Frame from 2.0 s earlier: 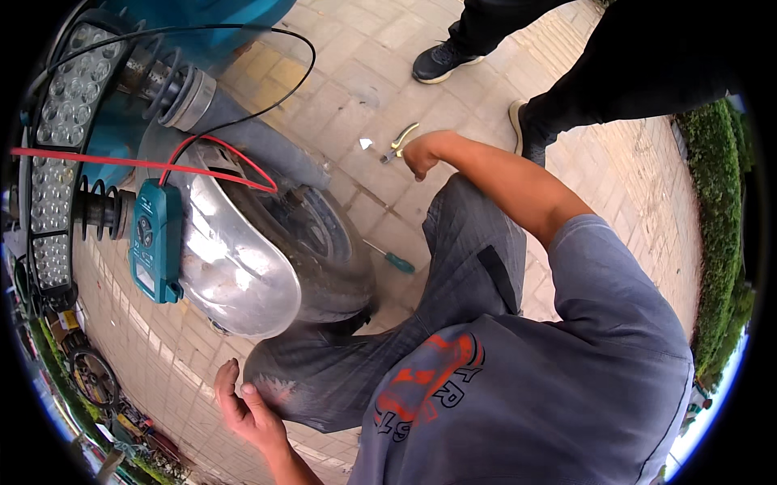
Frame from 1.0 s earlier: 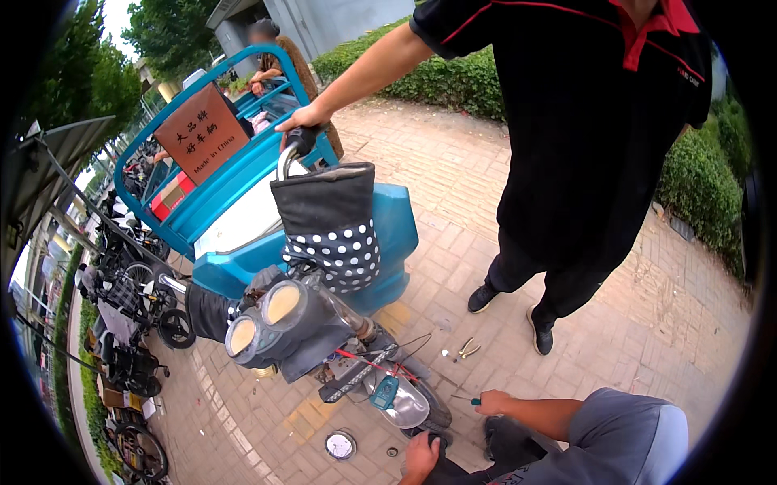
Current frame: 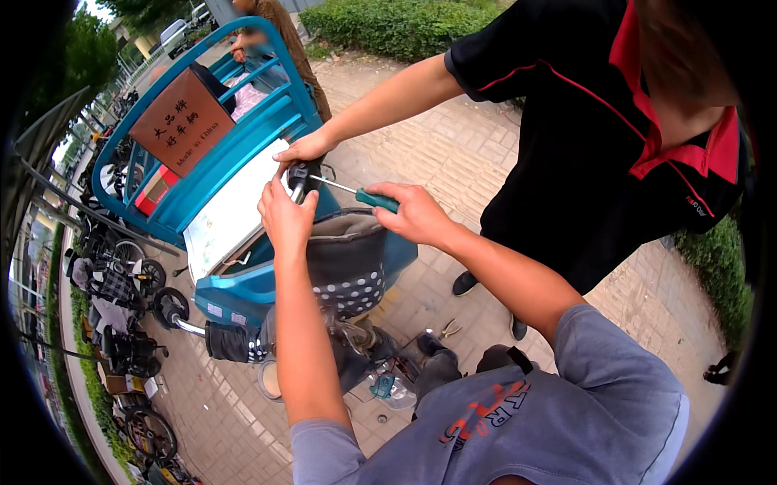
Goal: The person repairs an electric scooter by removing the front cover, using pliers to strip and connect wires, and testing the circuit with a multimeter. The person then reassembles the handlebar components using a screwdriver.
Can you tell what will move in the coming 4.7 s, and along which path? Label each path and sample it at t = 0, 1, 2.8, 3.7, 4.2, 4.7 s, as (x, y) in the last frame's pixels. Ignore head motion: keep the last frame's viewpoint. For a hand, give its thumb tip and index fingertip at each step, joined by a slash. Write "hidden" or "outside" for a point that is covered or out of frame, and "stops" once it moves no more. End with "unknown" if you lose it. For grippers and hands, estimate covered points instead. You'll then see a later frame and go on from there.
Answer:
green-handled screwdriver: (362, 195) (340, 163) (357, 164) (343, 146) (349, 146) (348, 148)
left hand: (315, 195)/(275, 177) (309, 195)/(291, 190) (292, 196)/(281, 191) (294, 202)/(285, 171) (298, 203)/(287, 172) (304, 203)/(292, 175)
right hand: (381, 211)/(371, 192) (346, 172)/(334, 181) (356, 179)/(347, 168) (374, 173)/(368, 155) (372, 163)/(369, 159) (375, 160)/(370, 156)

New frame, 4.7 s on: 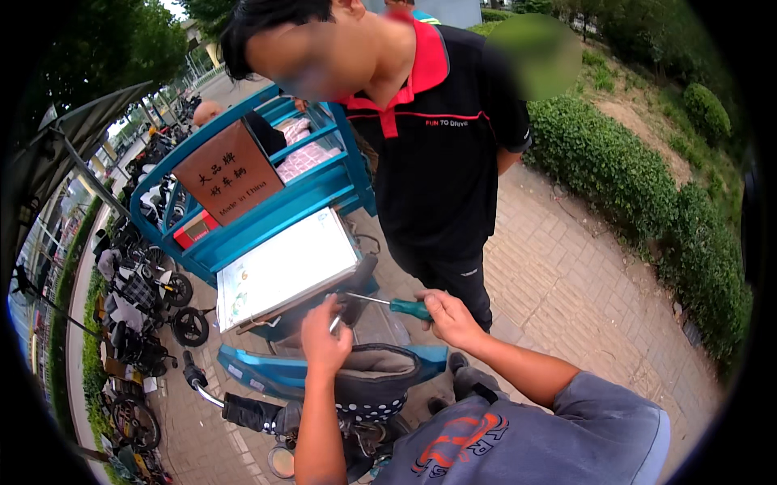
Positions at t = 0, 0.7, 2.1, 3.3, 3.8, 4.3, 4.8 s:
green-handled screwdriver: (396, 304) (396, 302) (402, 292) (401, 292) (395, 297) (399, 303) (414, 295)
left hand: (341, 327)/(333, 297) (346, 324)/(337, 299) (351, 319)/(343, 296) (349, 321)/(341, 298) (338, 324)/(330, 299) (346, 309)/(340, 276) (339, 300)/(341, 282)
right hand: (421, 306)/(418, 294) (421, 308)/(422, 291) (432, 293)/(430, 280) (428, 290)/(427, 280) (421, 302)/(423, 288) (423, 317)/(423, 297) (445, 293)/(446, 284)

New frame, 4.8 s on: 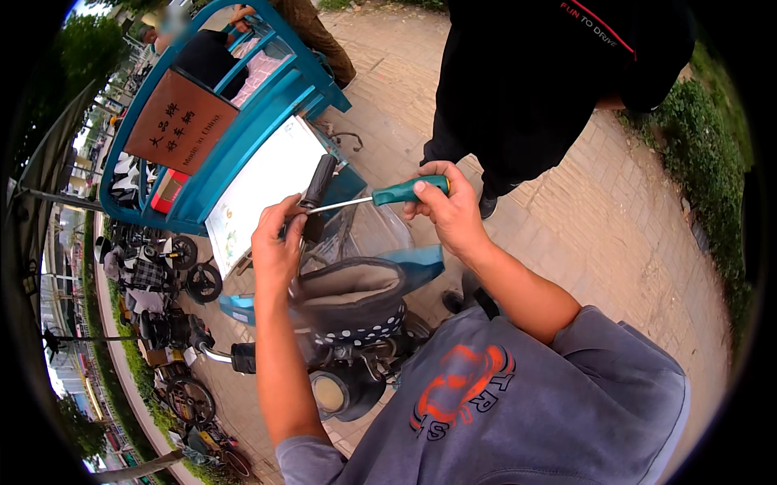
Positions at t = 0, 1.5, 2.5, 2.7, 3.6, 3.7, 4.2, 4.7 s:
green-handled screwdriver: (380, 196) (355, 229) (354, 409) (363, 360) (387, 236) (388, 235) (379, 234) (375, 227)
left hand: (299, 220)/(295, 199) (300, 234)/(297, 229) (264, 235)/(268, 241) (231, 264)/(239, 264) (308, 250)/(315, 236) (311, 243)/(318, 232) (302, 232)/(307, 219) (324, 229)/(325, 221)
right hand: (417, 187)/(418, 175) (384, 232)/(384, 219) outside outside/(290, 470) (389, 254)/(394, 240) (391, 254)/(395, 241) (382, 258)/(389, 237) (395, 245)/(383, 230)

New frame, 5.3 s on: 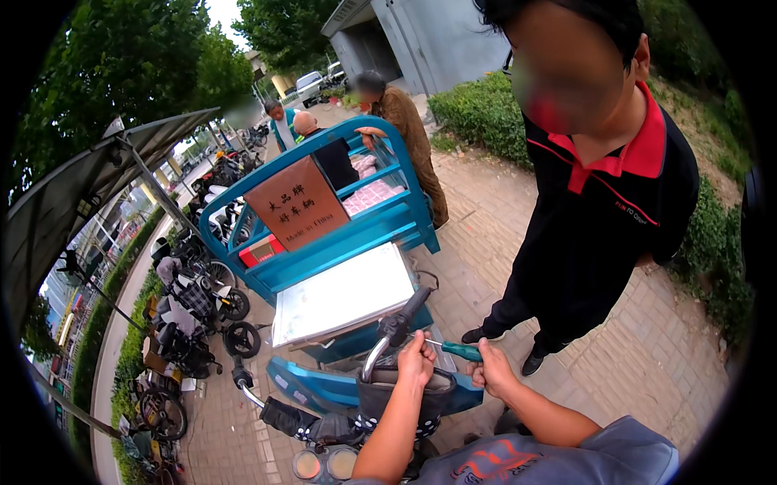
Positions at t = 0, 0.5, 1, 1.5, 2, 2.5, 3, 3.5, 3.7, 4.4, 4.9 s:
green-handled screwdriver: (448, 347) (448, 346) (447, 345) (451, 347) (447, 347) (450, 347) (454, 351) (448, 359) (442, 358) (440, 355) (436, 363)
left hand: (418, 329)/(428, 334) (416, 329)/(430, 333) (409, 330)/(423, 331) (403, 327)/(414, 332) (401, 328)/(407, 342) (401, 330)/(412, 330) (383, 336)/(392, 328) (382, 348)/(385, 341) (383, 348)/(387, 340) (387, 341)/(396, 341) (396, 342)/(408, 343)
right hand: (471, 349)/(466, 344) (471, 350)/(469, 337) (468, 346)/(467, 335) (462, 350)/(465, 340) (466, 342)/(458, 345) (468, 348)/(469, 341) (467, 365)/(470, 352) (463, 373)/(468, 360) (454, 373)/(460, 358) (443, 371)/(446, 357) (456, 365)/(452, 362)

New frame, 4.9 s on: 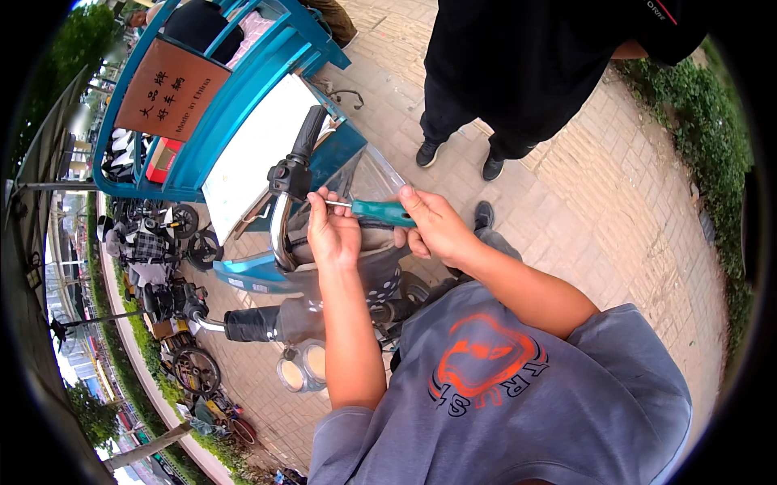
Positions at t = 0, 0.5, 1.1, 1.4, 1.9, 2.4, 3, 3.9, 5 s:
green-handled screwdriver: (362, 209) (366, 200) (367, 200) (371, 199) (373, 205) (370, 211) (368, 210) (412, 210) (463, 123)
black switch housing clamp half: (300, 183) (300, 183) (300, 183) (300, 183) (300, 183) (300, 183) (305, 184) (335, 203) (344, 170)
left hand: (307, 195)/(323, 189) (316, 192)/(336, 183) (318, 192)/(337, 184) (319, 192)/(336, 183) (324, 193)/(336, 188) (322, 194)/(334, 187) (303, 201)/(317, 181) (327, 198)/(346, 180) (330, 169)/(337, 158)
right hand: (390, 206)/(386, 199) (399, 203)/(394, 179) (402, 208)/(396, 191) (409, 200)/(399, 191) (408, 196)/(395, 201) (407, 204)/(395, 204) (396, 216)/(398, 201) (441, 221)/(442, 200) (488, 111)/(480, 118)

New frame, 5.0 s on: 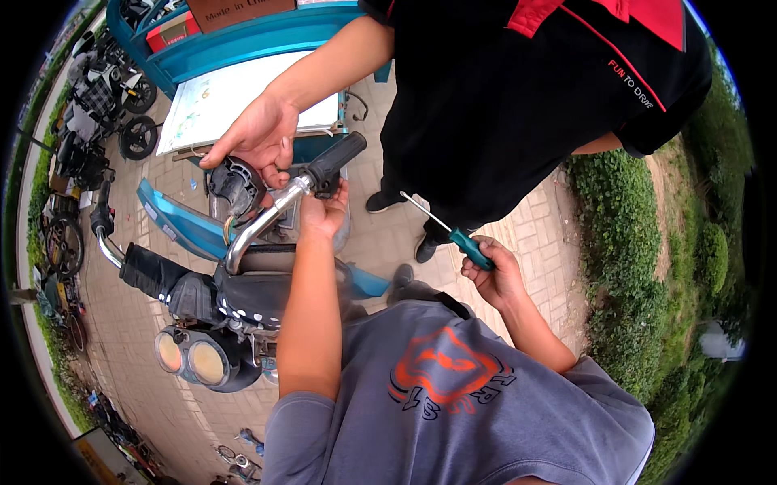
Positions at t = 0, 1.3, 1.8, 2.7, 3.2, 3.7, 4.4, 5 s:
green-handled screwdriver: (458, 236) (483, 292) (488, 285) (410, 238) (347, 221) (173, 236) (172, 310) (191, 213)
black switch housing clamp half: (325, 190) (316, 225) (320, 222) hidden hidden hidden hidden hidden
black handlebar switch housing: (234, 188) (234, 188) (234, 188) (234, 188) (304, 211) (316, 210) (296, 186) (304, 187)
left hand: (312, 177)/(326, 172) (318, 239)/(314, 240) (335, 233)/(334, 235) (292, 255)/(228, 202) (298, 246)/(254, 181) (299, 239)/(254, 178) (290, 220)/(229, 179) (289, 216)/(227, 179)
right hand: (485, 245)/(473, 242) (494, 301)/(494, 298) (503, 290)/(501, 287) (383, 202)/(382, 190) (302, 169)/(307, 171) (145, 183)/(199, 203) (147, 341)/(189, 300) (186, 217)/(196, 155)

